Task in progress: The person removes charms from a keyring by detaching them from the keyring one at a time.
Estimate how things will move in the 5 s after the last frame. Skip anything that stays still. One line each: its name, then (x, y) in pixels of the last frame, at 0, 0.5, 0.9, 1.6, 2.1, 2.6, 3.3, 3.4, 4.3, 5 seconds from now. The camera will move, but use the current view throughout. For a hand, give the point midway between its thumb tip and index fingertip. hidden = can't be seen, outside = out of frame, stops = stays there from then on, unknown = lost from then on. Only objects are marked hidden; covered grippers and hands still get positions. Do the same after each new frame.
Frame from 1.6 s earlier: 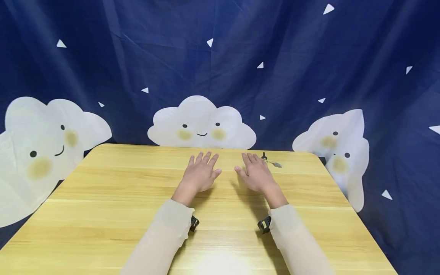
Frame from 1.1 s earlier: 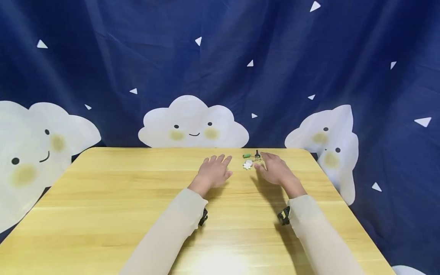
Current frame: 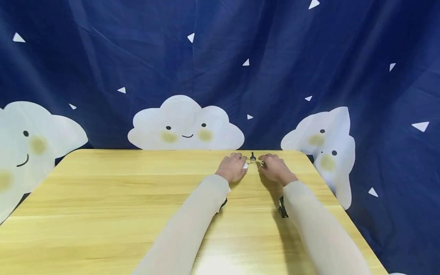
gold keyring with green and white charms: (250, 161) (253, 160) (254, 160) (254, 161) (252, 160) (246, 163) (227, 160) (223, 161) (202, 164) (202, 167)
small gray charm: (263, 164) hidden hidden hidden hidden hidden hidden hidden (212, 164) (211, 166)
left hand: (246, 164) (252, 165) (252, 166) (248, 167) (248, 161) (246, 157) (227, 156) (224, 157) (204, 155) (205, 153)
right hand: (258, 164) (255, 165) (256, 166) (257, 167) (256, 161) (251, 155) (233, 153) (229, 153) (212, 157) (212, 157)

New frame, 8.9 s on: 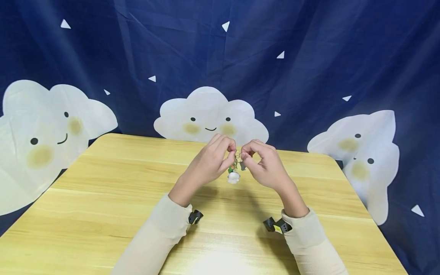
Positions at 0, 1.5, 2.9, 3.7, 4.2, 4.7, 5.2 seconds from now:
gold keyring with green and white charms: (234, 167) (240, 163) (231, 167) (237, 161) (233, 164) (238, 162) (232, 157)

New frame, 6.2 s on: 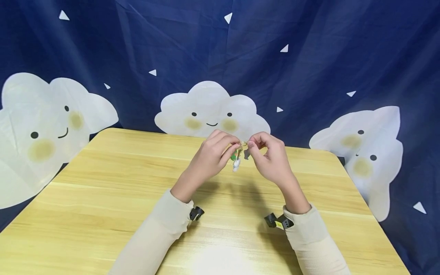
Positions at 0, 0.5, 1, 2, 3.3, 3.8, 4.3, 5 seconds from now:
small gray charm: (247, 154) (245, 157) (246, 157) (244, 158) (243, 157) (252, 153) (250, 161) (249, 175)
right hand: (249, 145) (246, 147) (247, 147) (244, 149) (243, 148) (251, 144) (249, 155) (251, 170)

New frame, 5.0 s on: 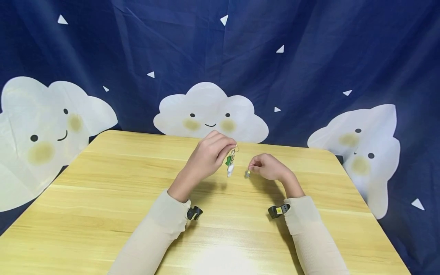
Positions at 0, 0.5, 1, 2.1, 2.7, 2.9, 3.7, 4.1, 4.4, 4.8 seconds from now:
small gray charm: (247, 175) (245, 166) (242, 164) stops
right hand: (250, 170) (252, 167) (251, 160) (233, 155) (231, 155) (231, 156) (236, 153) (237, 149) (238, 147) (240, 145)

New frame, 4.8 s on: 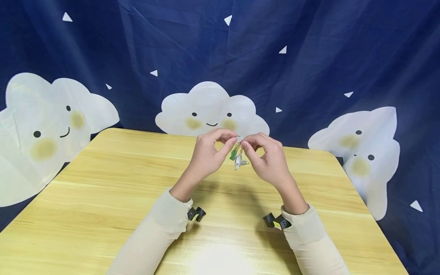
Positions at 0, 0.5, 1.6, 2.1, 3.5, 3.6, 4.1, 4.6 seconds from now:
left hand: (235, 138) (234, 138) (232, 142) (233, 145) (236, 143) (236, 142) (238, 148) (236, 144)

